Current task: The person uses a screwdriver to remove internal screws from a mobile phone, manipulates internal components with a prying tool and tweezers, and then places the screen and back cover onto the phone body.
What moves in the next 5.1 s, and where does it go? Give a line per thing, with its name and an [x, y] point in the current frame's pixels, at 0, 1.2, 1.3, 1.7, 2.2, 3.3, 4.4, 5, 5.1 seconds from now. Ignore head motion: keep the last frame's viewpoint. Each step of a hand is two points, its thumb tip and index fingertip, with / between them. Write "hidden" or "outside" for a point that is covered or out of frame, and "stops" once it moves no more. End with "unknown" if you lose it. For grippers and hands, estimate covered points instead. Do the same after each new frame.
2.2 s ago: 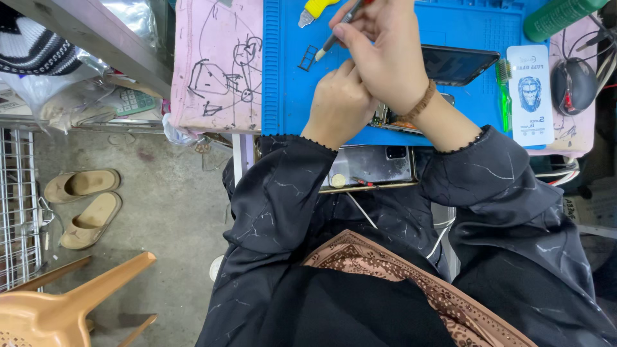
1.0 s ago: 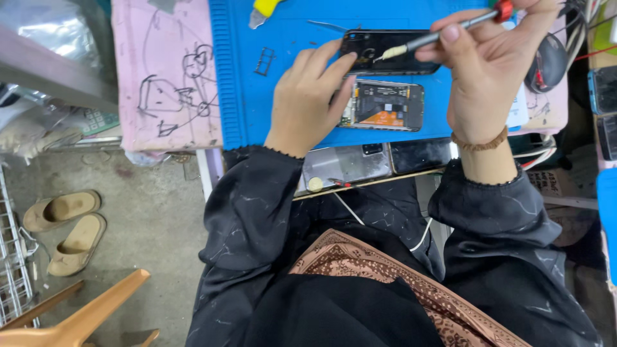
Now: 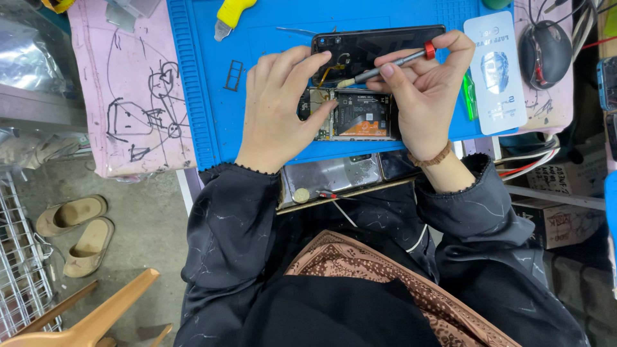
gray screwdriver with red cap: [386, 68] [387, 65] [387, 64] [380, 67] [341, 57] [340, 54] [368, 60] [377, 53] [376, 53]
left hand: [331, 107]/[327, 55] [332, 105]/[327, 57] [332, 107]/[326, 65] [332, 105]/[326, 61] [333, 107]/[324, 57] [330, 108]/[322, 58] [332, 107]/[320, 77] [333, 111]/[320, 73] [333, 111]/[320, 72]
right hand: [389, 65]/[431, 47] [385, 65]/[429, 42] [387, 62]/[430, 39] [379, 72]/[419, 47] [330, 72]/[341, 34] [334, 70]/[352, 42] [374, 61]/[405, 35] [387, 40]/[425, 2] [386, 39]/[424, 2]

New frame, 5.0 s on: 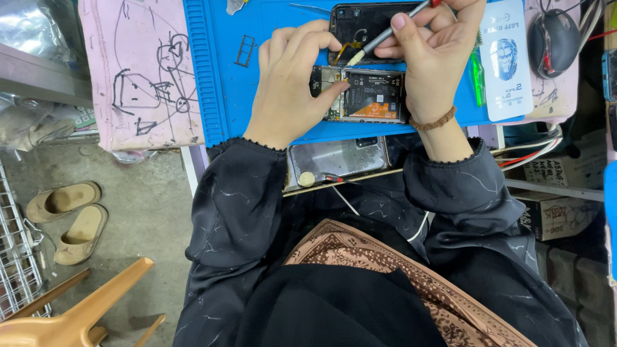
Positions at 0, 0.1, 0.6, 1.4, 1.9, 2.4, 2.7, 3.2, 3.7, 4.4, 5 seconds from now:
gray screwdriver with red cap: [389, 32] [389, 32] [389, 32] [390, 30] [390, 31] [391, 30] [388, 33] [350, 40] [360, 29] [350, 27] [351, 32]
black phone back cover: [388, 30] [387, 29] [385, 28] [384, 25] [384, 26] [384, 25] [384, 26] [398, 20] [405, 25] [412, 24] [407, 26]
right hand: [401, 17]/outside [400, 16]/outside [400, 19]/outside [401, 16]/outside [403, 17]/outside [401, 20]/outside [395, 26]/outside [356, 47]/[369, 22] [340, 44]/[357, 1] [344, 36]/[359, 5] [346, 48]/[360, 17]

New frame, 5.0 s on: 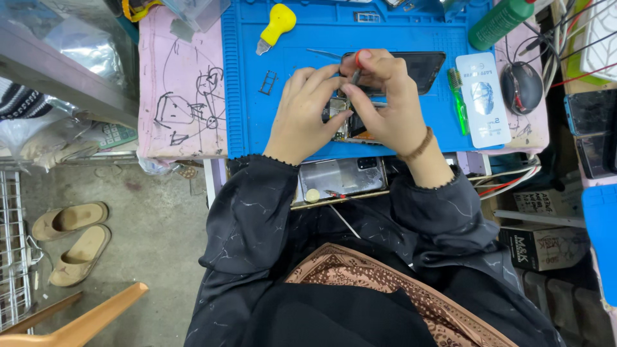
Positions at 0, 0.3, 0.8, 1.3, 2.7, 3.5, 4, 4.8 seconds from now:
gray screwdriver with red cap: [357, 73] [362, 74] [369, 64] [291, 38] [374, 64] [389, 72] [390, 107] [388, 110]
black phone back cover: [400, 69] [395, 70] [382, 69] [393, 83] stops
left hand: [348, 114]/[344, 82] [346, 115]/[349, 73] [346, 113]/[347, 74] [344, 112]/[343, 92] [344, 97]/[343, 94] stops
right hand: [352, 85]/[364, 62] [356, 78]/[370, 60] [369, 70]/[399, 42] [289, 41]/outside [384, 53]/[395, 44] [397, 62]/[417, 38] [393, 109]/[422, 85] [391, 110]/[421, 83]

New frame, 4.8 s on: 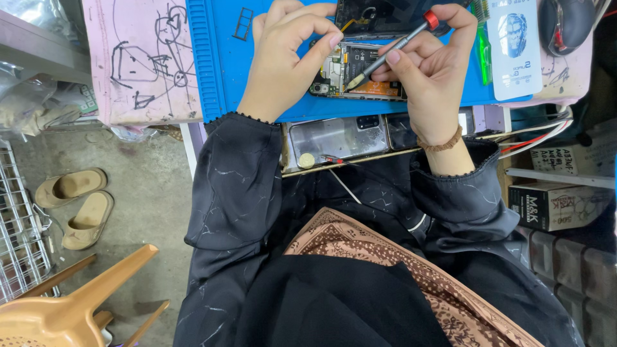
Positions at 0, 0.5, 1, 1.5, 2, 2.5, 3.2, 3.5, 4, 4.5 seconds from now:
gray screwdriver with red cap: [391, 53] [395, 54] [395, 59] [396, 60] [397, 59] [380, 72] [381, 76] [366, 69] [359, 78] [357, 71]
right hand: [395, 53]/[435, 14] [396, 52]/[440, 15] [395, 63]/[439, 22] [397, 64]/[441, 23] [396, 66]/[441, 25] [380, 81]/[409, 50] [382, 83]/[409, 55] [363, 82]/[385, 49] [350, 93]/[368, 54] [345, 90]/[366, 54]

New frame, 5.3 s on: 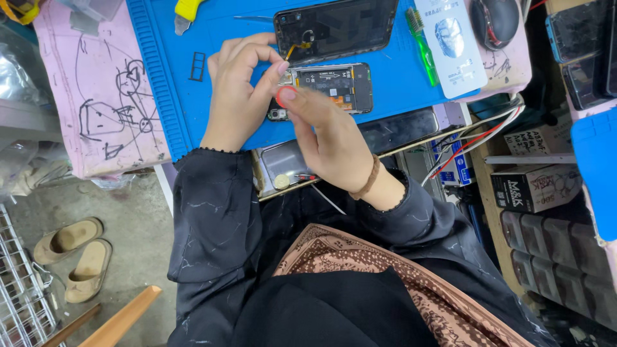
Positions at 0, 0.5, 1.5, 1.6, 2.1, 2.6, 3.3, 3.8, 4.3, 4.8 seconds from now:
gray screwdriver with red cap: [284, 97] [291, 93] [339, 46] [338, 46] [336, 44] [335, 39] [332, 38] [332, 36] [334, 52] [294, 73]
black phone back cover: [335, 28] [335, 28] [335, 28] [335, 28] [335, 28] [335, 28] [336, 45] [337, 42] [336, 45] [346, 38]
opened phone body with exposed battery: [321, 91] [327, 89] [316, 96] [315, 95] [313, 94] [313, 94] [313, 94] [313, 93] [312, 94] [310, 99]
left hand: [285, 68]/[278, 63] [291, 71]/[282, 66] [288, 77]/[280, 73] [288, 77]/[280, 73] [287, 75]/[279, 73] [288, 76]/[279, 74] [289, 76]/[280, 75] [293, 85]/[281, 73] [261, 75]/[281, 67] [252, 77]/[281, 68]
right hand: [295, 119]/[294, 98] [294, 114]/[294, 82] [334, 50]/[379, 22] [333, 46]/[379, 17] [331, 43]/[377, 3] [327, 35]/outside [329, 40]/[369, 9] [329, 39]/[371, 4] [328, 58]/[369, 18] [287, 85]/[307, 43]

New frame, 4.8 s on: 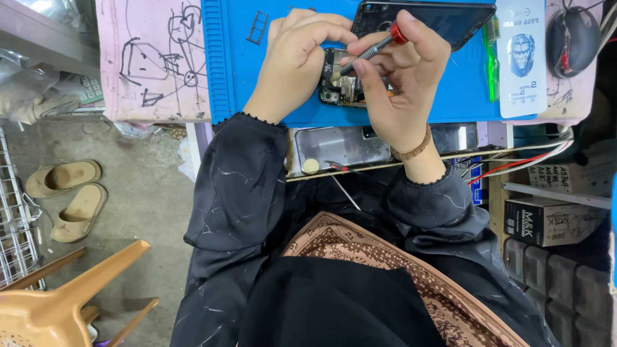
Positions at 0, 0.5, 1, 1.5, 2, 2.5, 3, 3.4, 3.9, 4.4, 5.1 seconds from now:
gray screwdriver with red cap: [374, 50] [364, 54] [333, 64] [344, 65] [347, 55] [337, 52] [331, 59] [339, 56] [344, 54] [339, 62] [464, 56]
opened phone body with exposed battery: [369, 83] [366, 82] [374, 82] [373, 79] [376, 77] [374, 77] [377, 78] [376, 78] [374, 81] [381, 77] [375, 69]
left hand: [315, 46]/[348, 43] [313, 45]/[347, 39] [333, 51]/[347, 37] [317, 43]/[350, 37] [325, 48]/[351, 37] [317, 45]/[349, 42] [325, 51]/[352, 39] [329, 51]/[351, 39] [322, 46]/[350, 39] [336, 51]/[352, 37] [324, 60]/[352, 27]
right hand: [358, 62]/[405, 20] [350, 68]/[392, 26] [337, 81]/[343, 47] [332, 72]/[347, 44] [322, 68]/[343, 35] [332, 73]/[345, 34] [338, 73]/[344, 49] [335, 72]/[356, 36] [324, 69]/[341, 34] [331, 72]/[343, 43] [459, 50]/[531, 26]

